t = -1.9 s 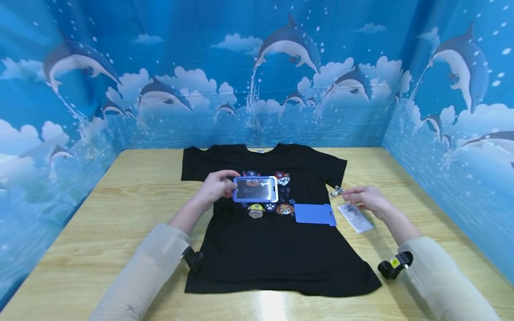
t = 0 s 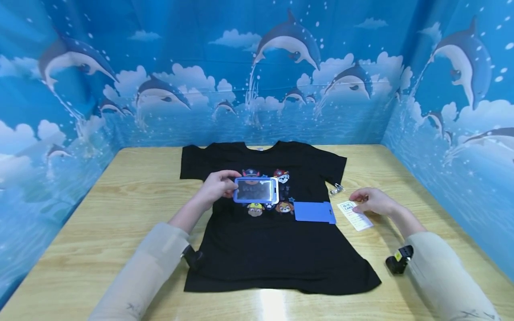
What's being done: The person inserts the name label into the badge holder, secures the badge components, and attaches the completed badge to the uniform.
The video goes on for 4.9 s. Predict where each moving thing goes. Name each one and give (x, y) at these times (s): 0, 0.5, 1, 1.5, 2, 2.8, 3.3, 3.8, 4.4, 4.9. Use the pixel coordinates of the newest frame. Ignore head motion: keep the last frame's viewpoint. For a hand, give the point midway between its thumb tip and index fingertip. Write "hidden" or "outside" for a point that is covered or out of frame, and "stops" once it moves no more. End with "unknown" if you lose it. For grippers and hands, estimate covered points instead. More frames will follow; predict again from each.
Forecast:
white printed name card: (355, 215) (356, 215) (355, 215) (352, 213) (353, 210) (348, 194) (339, 177) (330, 173) (316, 172) (300, 170)
right hand: (350, 205) (350, 207) (350, 205) (352, 204) (356, 199) (357, 183) (353, 177) (345, 173) (332, 172) (314, 175)

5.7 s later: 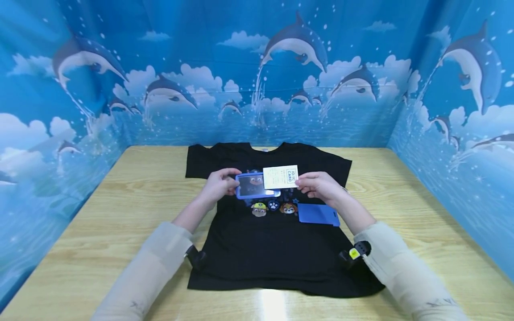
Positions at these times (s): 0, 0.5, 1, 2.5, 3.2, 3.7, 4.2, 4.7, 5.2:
white printed name card: (280, 177) (275, 182) (269, 183) (259, 185) stops
right hand: (295, 182) (290, 187) (283, 188) (274, 189) (275, 189) (274, 190) (274, 189) (278, 185) (275, 191)

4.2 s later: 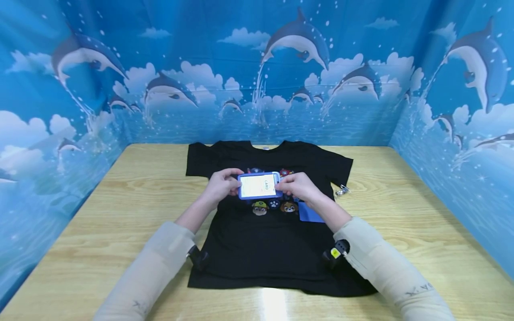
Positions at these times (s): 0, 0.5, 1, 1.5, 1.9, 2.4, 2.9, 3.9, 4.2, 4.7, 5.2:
right hand: (275, 188) (279, 184) (276, 190) (277, 190) (279, 186) (283, 186) (298, 179) (323, 184) (329, 190) (333, 196) (333, 201)

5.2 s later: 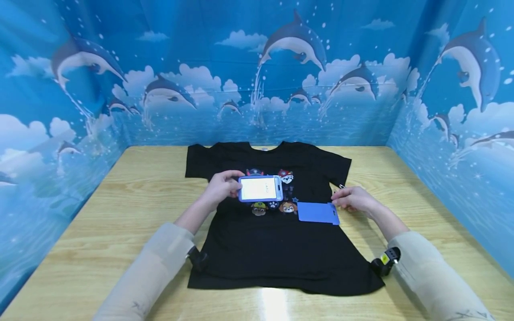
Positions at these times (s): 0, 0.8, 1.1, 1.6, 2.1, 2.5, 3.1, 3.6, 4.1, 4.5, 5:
solid blue badge cover: (318, 213) (320, 213) (320, 214) (320, 213) (321, 211) (322, 208) (323, 198) (321, 193) (313, 189) (304, 190) (299, 191)
right hand: (332, 201) (330, 207) (331, 210) (334, 209) (332, 207) (334, 201) (337, 191) (334, 185) (326, 182) (316, 181) (309, 181)

